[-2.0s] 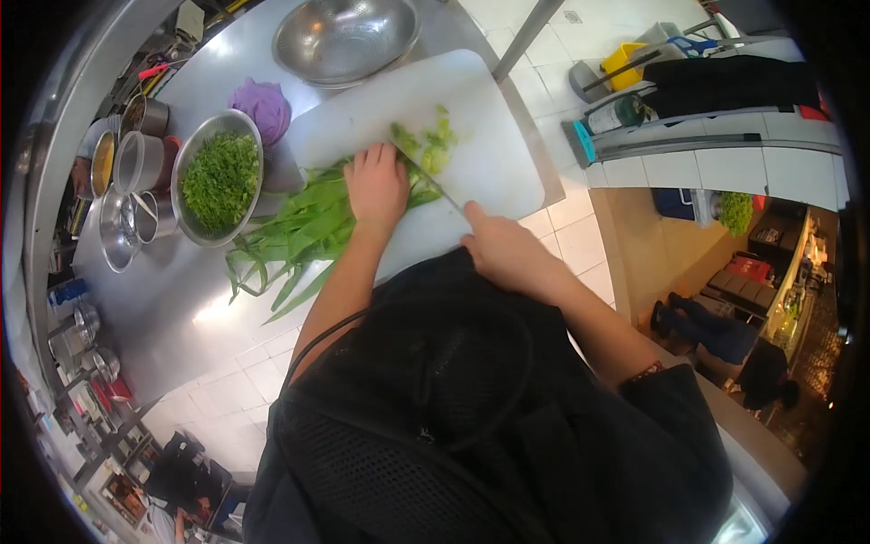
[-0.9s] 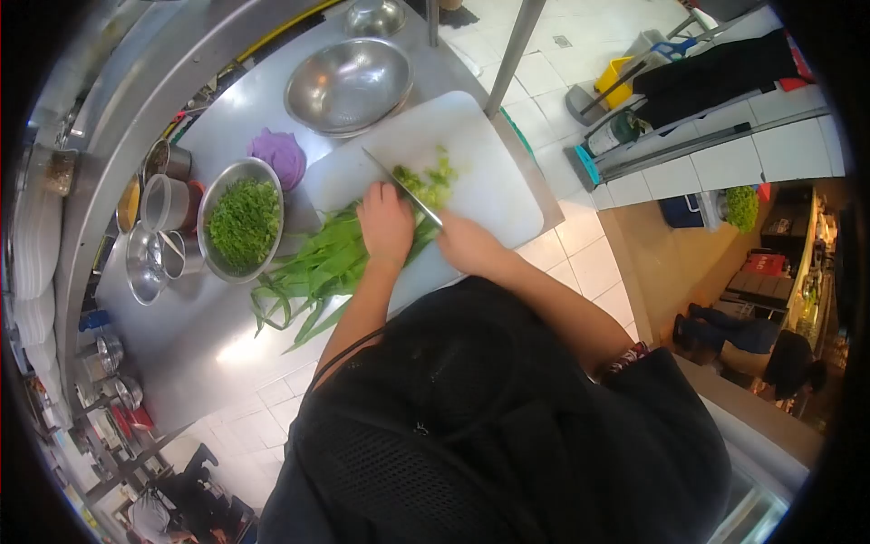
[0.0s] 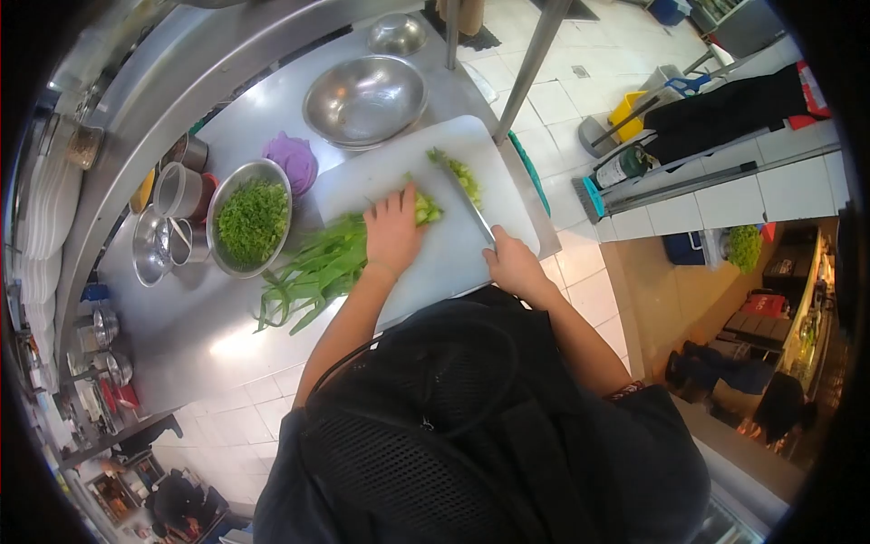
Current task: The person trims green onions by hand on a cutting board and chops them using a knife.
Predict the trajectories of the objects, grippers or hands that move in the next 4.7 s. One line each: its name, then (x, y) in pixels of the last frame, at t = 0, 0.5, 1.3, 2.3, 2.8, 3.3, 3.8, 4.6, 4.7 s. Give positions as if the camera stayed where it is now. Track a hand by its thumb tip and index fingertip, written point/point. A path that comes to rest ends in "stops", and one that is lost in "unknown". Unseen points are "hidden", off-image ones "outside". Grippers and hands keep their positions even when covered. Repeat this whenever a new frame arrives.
chef's knife: (466, 203) (447, 222) (447, 226) (427, 200) (421, 201) (442, 203) (438, 234) (423, 217) (443, 224)
left hand: (424, 227)/(408, 180) (399, 194)/(396, 186) (409, 207)/(408, 197) (407, 203)/(404, 199) (407, 202)/(405, 197) (403, 213)/(401, 204) (404, 215)/(400, 208) (401, 211)/(397, 205) (399, 206)/(395, 198)
right hand: (486, 250)/(494, 236) (476, 263)/(482, 249) (474, 270)/(480, 253) (461, 237)/(466, 224) (453, 240)/(460, 225) (470, 247)/(472, 228) (467, 273)/(472, 259) (458, 252)/(463, 242) (478, 263)/(482, 253)

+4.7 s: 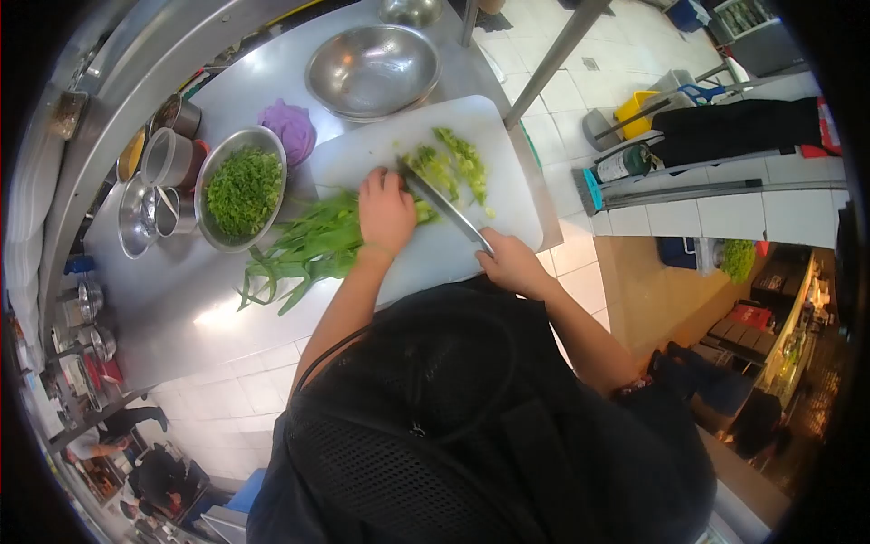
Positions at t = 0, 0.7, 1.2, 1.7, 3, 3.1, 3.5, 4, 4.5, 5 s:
chef's knife: (446, 207) (460, 203) (461, 206) (456, 217) (448, 202) (453, 197) (440, 199) (420, 189) (435, 207) (428, 204)
left hand: (401, 184)/(397, 176) (426, 207)/(418, 162) (401, 181)/(400, 173) (411, 189)/(409, 181) (403, 184)/(404, 175) (399, 182)/(403, 173) (401, 193)/(400, 184) stops
right hand: (480, 250)/(485, 240) (481, 249)/(489, 241) (477, 246)/(484, 237) (481, 261)/(489, 249) (477, 243)/(487, 232) (482, 245)/(493, 234) (475, 251)/(486, 236) (457, 231)/(464, 217) (464, 251)/(472, 229) (455, 253)/(463, 239)

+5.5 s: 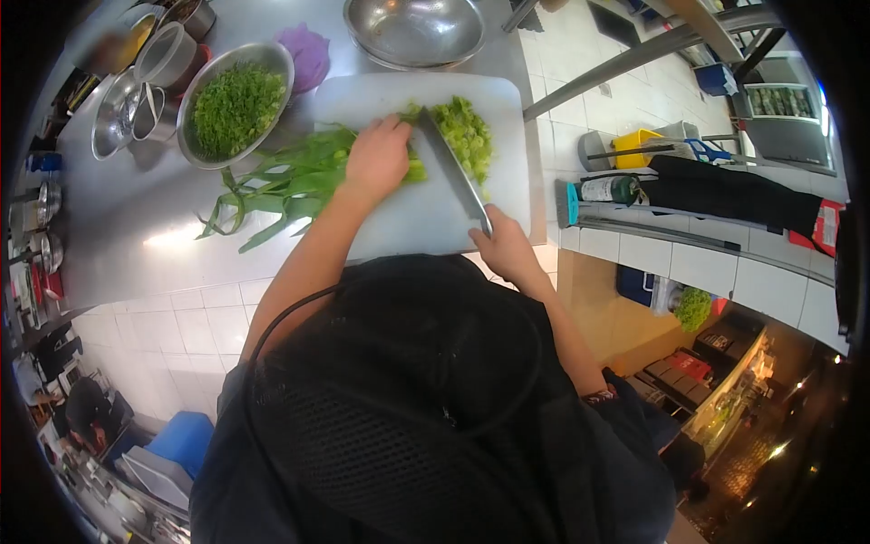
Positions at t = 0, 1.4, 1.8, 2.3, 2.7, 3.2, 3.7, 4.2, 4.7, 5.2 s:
chef's knife: (457, 171) (415, 150) (409, 142) (415, 151) (447, 170) (415, 159) (401, 144) (409, 152) (407, 145) (426, 159)
left hand: (400, 140)/(403, 134) (395, 145)/(395, 134) (395, 149)/(393, 138) (392, 142)/(390, 131) (381, 140)/(387, 130) (385, 149)/(386, 135) (386, 148)/(386, 137) (388, 148)/(387, 136) (387, 148)/(386, 136) (376, 135)/(379, 128)
right hand: (474, 229)/(480, 217) (434, 202)/(445, 189) (433, 190)/(441, 174) (434, 200)/(442, 187) (458, 222)/(469, 203) (435, 225)/(445, 208) (420, 195)/(432, 179) (429, 196)/(441, 181) (426, 198)/(436, 184) (438, 218)/(448, 198)

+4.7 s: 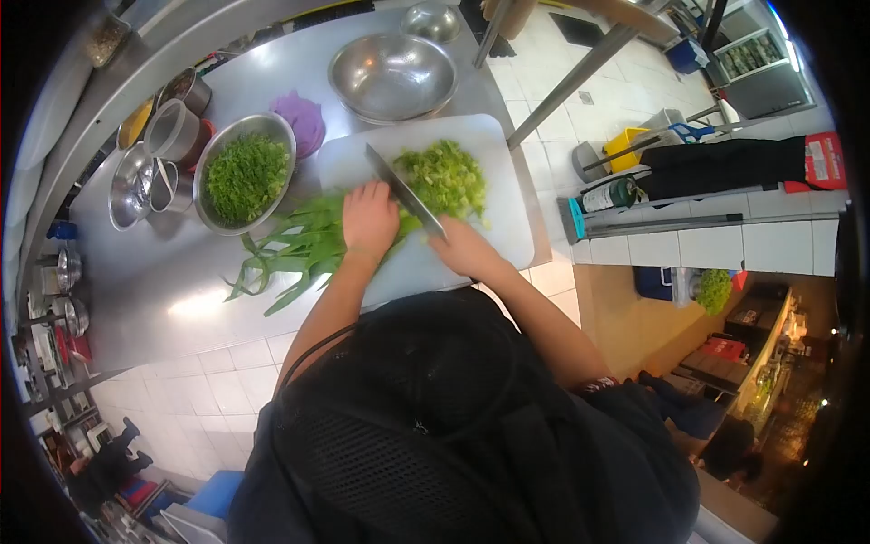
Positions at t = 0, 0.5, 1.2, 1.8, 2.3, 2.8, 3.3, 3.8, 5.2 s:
chef's knife: (406, 193) (425, 202) (405, 211) (391, 194) (397, 202) (435, 206) (438, 208) (436, 205) (433, 196)
bunch of green onions: (313, 238) (317, 238) (310, 243) (309, 242) (311, 242) (330, 241) (320, 236) (332, 243) (331, 249)
left hand: (389, 199)/(386, 188) (377, 188)/(379, 182) (382, 200)/(379, 188) (382, 199)/(380, 189) (378, 200)/(378, 186) (393, 216)/(378, 184) (368, 227)/(375, 194) (413, 236)/(398, 182) (397, 202)/(398, 189)
right hand: (432, 238)/(439, 224) (445, 255)/(451, 235) (432, 277)/(442, 264) (420, 240)/(430, 229) (425, 251)/(433, 240) (458, 254)/(467, 243) (461, 255)/(469, 244) (460, 256)/(467, 241) (460, 243)/(463, 224)

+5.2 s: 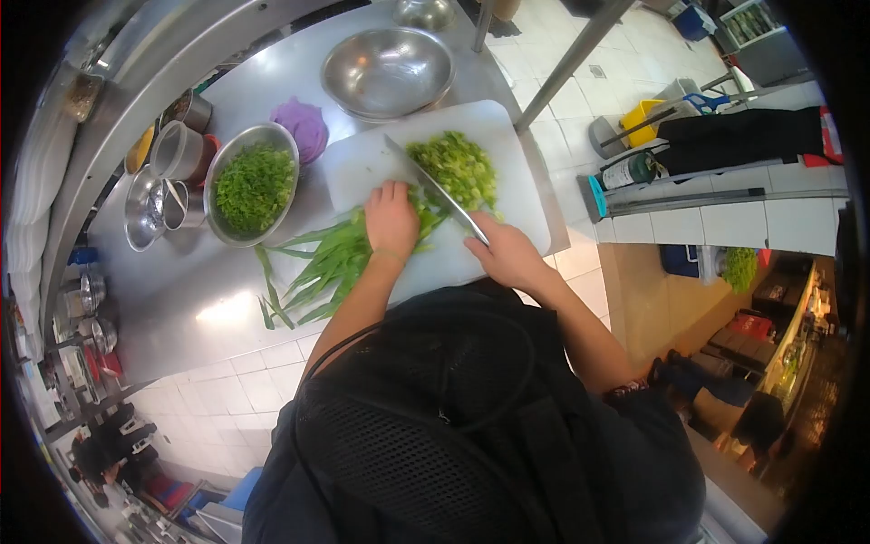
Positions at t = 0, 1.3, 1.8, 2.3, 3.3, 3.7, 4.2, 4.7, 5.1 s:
chef's knife: (439, 192) (438, 189) (427, 206) (412, 196) (428, 215) (416, 199) (419, 218) stops
left hand: (406, 199)/(405, 186) (403, 194)/(403, 187) (403, 196)/(402, 188) (398, 197)/(398, 188) (396, 201)/(396, 190) (393, 197)/(391, 184) (389, 209)/(387, 199) stops
right hand: (470, 238)/(473, 218) (462, 236)/(469, 219) (460, 260)/(469, 245) (448, 239)/(456, 226) (453, 253)/(461, 234) (446, 240)/(451, 224) (448, 264)/(452, 242) stops

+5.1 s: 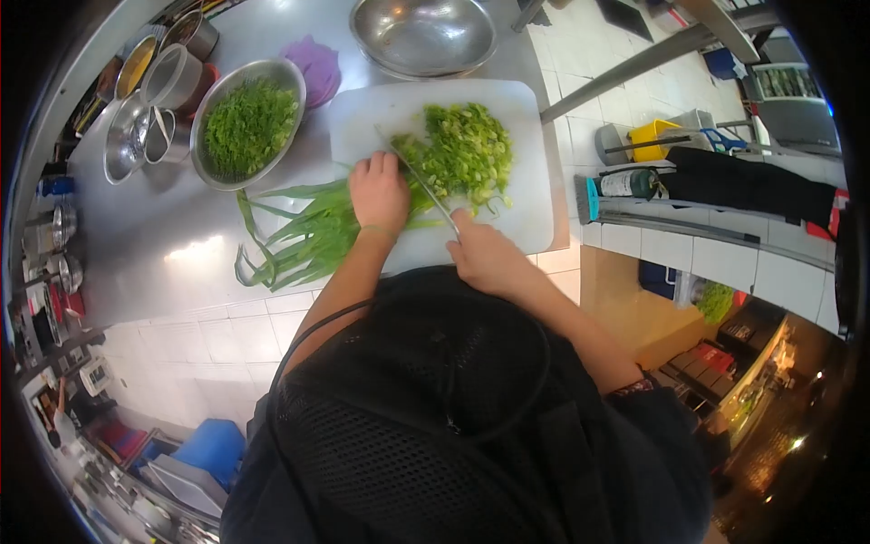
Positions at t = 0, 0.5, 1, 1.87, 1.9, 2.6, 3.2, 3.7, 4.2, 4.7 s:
chef's knife: (427, 189) (435, 176) (451, 178) (419, 193) (419, 194) (411, 168) (404, 165) (413, 168) (446, 164) (451, 161)
left hand: (396, 169)/(394, 160) (392, 170)/(392, 157) (404, 187)/(413, 171) (392, 180)/(393, 170) (392, 180)/(393, 170) (394, 179)/(394, 170) (393, 178)/(395, 168) (383, 167)/(388, 154) (411, 203)/(390, 157) (403, 183)/(401, 138)
right hand: (454, 242)/(460, 225) (465, 234)/(471, 213) (474, 243)/(486, 226) (446, 250)/(458, 232) (446, 249)/(457, 231) (437, 219)/(449, 204) (429, 210)/(438, 198) (445, 217)/(451, 207) (467, 221)/(475, 213) (471, 217)/(481, 206)

